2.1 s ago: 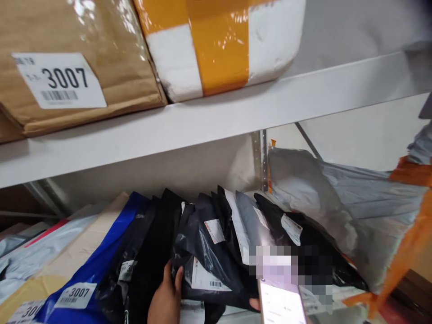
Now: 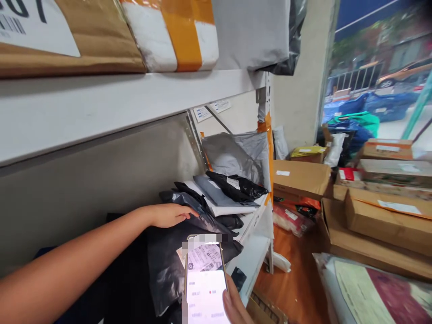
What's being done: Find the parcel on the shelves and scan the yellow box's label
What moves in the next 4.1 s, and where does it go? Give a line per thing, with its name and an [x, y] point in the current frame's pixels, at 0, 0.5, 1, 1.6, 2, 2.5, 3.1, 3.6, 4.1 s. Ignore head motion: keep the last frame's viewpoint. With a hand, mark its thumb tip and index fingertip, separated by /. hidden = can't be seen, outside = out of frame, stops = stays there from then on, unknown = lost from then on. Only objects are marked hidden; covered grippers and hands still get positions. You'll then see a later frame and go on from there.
smartphone: hidden hidden [210, 280] [220, 291] [227, 305] [232, 299] [234, 300] [236, 302] [235, 306]
left hand: [186, 216]/[197, 217] [183, 219]/[196, 218] [184, 219]/[196, 218] [184, 220]/[195, 219] [184, 221]/[194, 221] [185, 221]/[194, 220] [187, 224]/[194, 222] [186, 227]/[194, 224] [175, 239]/[182, 237]

